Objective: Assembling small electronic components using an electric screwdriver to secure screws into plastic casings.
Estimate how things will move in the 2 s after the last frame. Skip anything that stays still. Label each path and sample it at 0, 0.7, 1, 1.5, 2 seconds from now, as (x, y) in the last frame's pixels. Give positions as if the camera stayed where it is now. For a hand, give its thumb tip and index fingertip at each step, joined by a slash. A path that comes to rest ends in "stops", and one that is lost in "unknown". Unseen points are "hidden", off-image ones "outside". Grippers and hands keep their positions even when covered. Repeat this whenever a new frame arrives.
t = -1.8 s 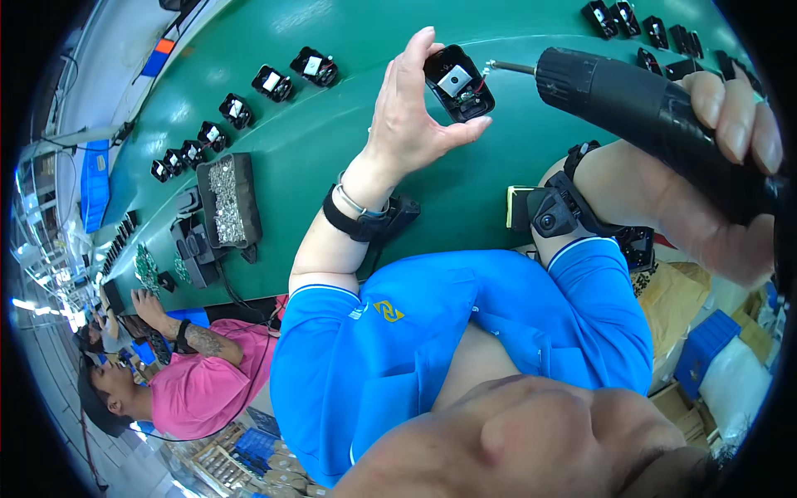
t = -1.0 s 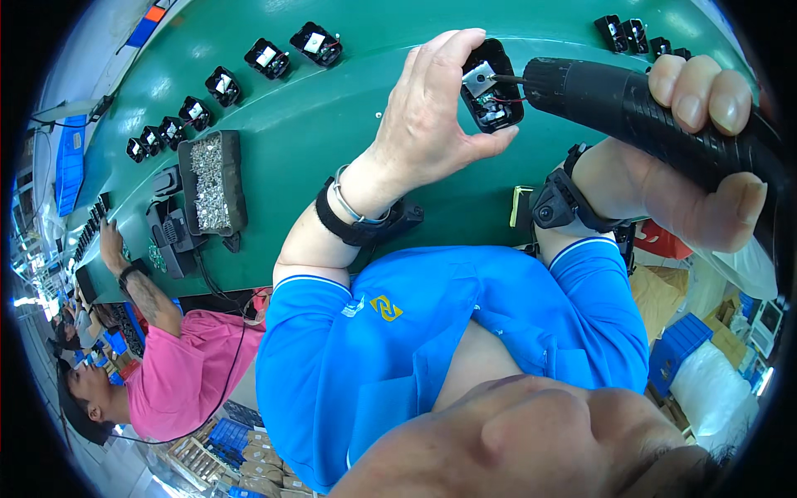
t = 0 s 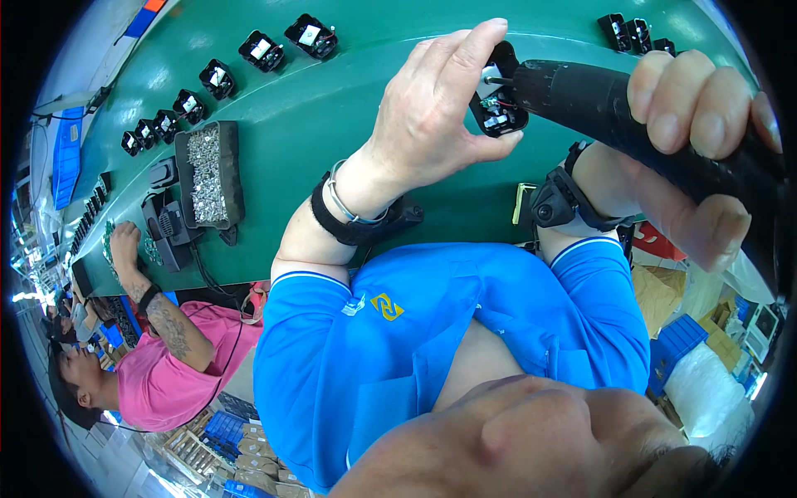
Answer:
black plastic casing: (497, 90) (427, 43) (355, 23) (330, 27) (330, 27)
left hand: (501, 122)/(501, 23) (448, 66)/(444, 1) (377, 42)/(353, 6) (396, 85)/(397, 69) (391, 73)/(390, 70)

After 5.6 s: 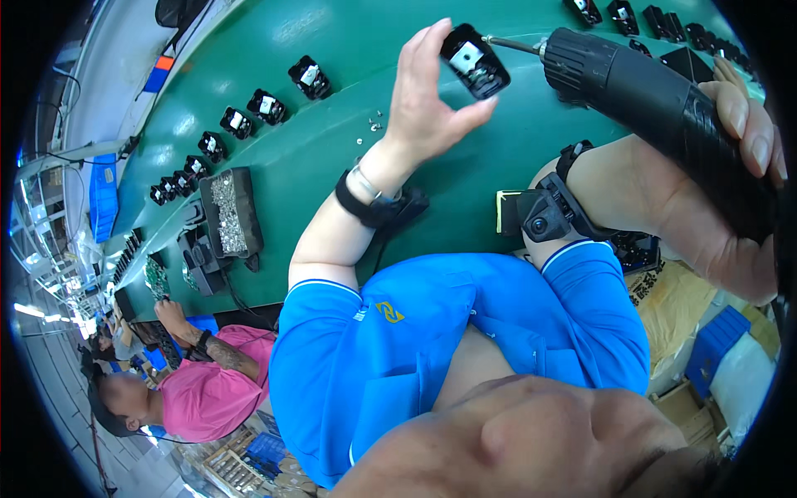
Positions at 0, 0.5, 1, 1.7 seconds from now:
black electric screwdriver: hidden hidden (570, 87) (540, 82)
black plastic casing: (474, 62) (380, 90) (391, 92) (387, 98)
left hand: (486, 101)/(446, 22) (437, 121)/(370, 47) (447, 123)/(371, 43) (441, 124)/(377, 45)

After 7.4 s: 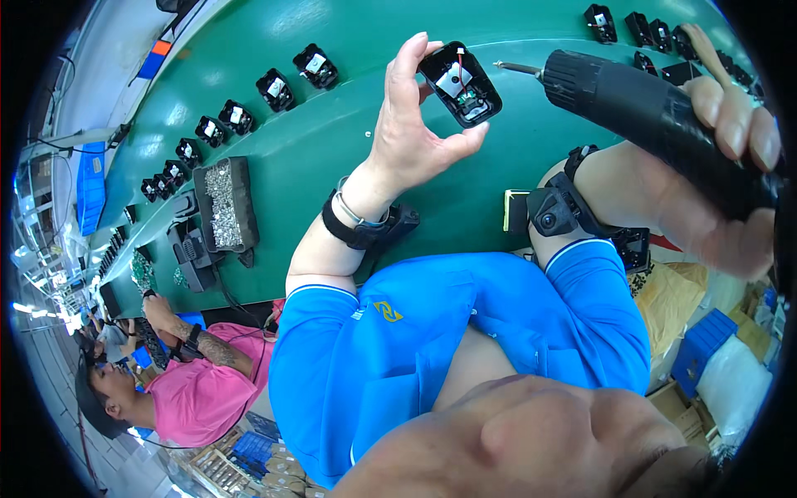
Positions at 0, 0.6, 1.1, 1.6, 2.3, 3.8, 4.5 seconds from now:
black electric screwdriver: hidden (589, 83) (591, 84) (579, 93) (586, 113) (474, 20) (457, 74)
black plastic casing: (461, 85) (445, 86) (452, 89) (447, 98) (453, 112) (311, 57) (311, 57)
left hand: (475, 125)/(421, 31) (474, 134)/(412, 36) (474, 132)/(419, 34) (466, 141)/(430, 45) (467, 151)/(462, 67) (400, 89)/(392, 76) (402, 79)/(398, 69)

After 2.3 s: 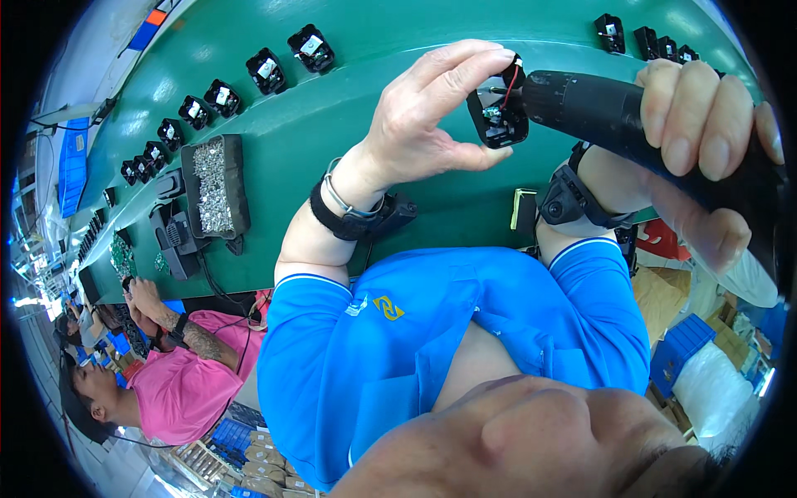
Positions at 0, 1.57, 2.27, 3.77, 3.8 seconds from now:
black electric screwdriver: (635, 122) (564, 16) (474, 69) (483, 68) (481, 68)
black plastic casing: (498, 102) (323, 36) stops
left hand: (495, 142)/(511, 59) (412, 75)/(404, 61) (415, 65)/(411, 55) (227, 153)/(219, 156) (225, 153)/(218, 158)
right hand: (723, 280)/(769, 160) outside (456, 31)/(457, 39) (467, 22)/(460, 26) (466, 22)/(459, 26)

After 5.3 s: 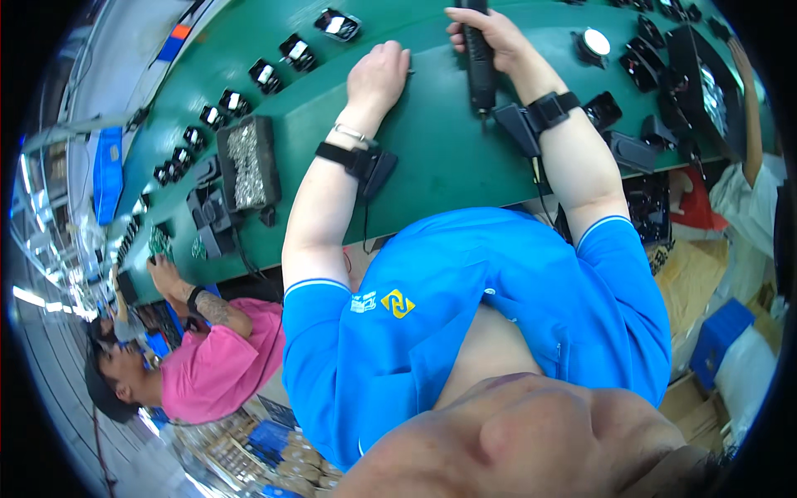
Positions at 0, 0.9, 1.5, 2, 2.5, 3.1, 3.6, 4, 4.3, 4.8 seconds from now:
black electric screwdriver: (478, 52) (482, 58) (447, 46) stops
handful of silver screws: (401, 65) (390, 79) stops
handful of square metal plates: hidden hidden hidden hidden hidden hidden hidden (695, 83) (710, 85) (728, 104)
left hand: (407, 53)/(395, 56) (336, 61)/(351, 56) (458, 103)/(439, 62) (465, 99)/(445, 59) (455, 101)/(437, 62) (460, 104)/(445, 65) (462, 104)/(449, 65) stops
right hand: (446, 12)/(449, 22) (436, 15)/(441, 25) (416, 35)/(437, 20) outside (683, 96)/(691, 84) (687, 88)/(688, 80) (691, 91)/(687, 86) (690, 89)/(687, 77) (699, 91)/(700, 83) (716, 93)/(720, 95)

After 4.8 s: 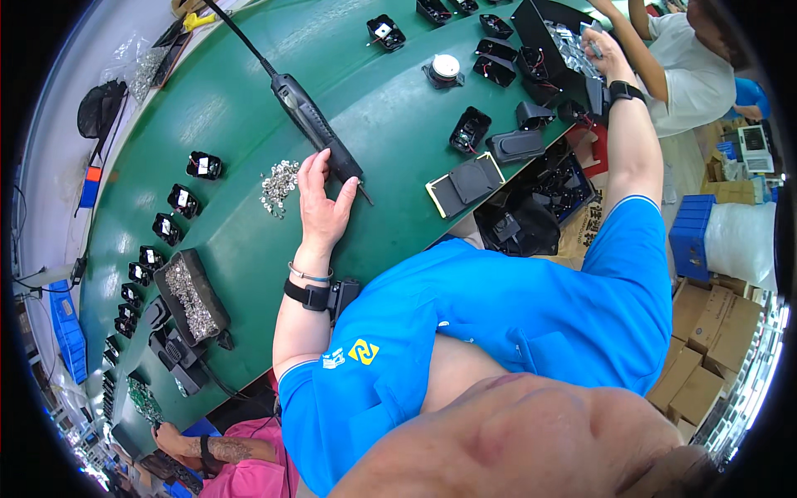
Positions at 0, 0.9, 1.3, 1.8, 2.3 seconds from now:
handful of square metal plates: (593, 44) (369, 104) (374, 114) stops
left hand: (352, 180)/(327, 150) (361, 168)/(334, 140) (362, 169)/(334, 140) (358, 172)/(328, 140) (344, 172)/(309, 148)
right hand: (579, 41)/(584, 40) (379, 100)/(385, 83) (405, 79)/(411, 53) (456, 103)/(449, 87) (467, 112)/(479, 77)

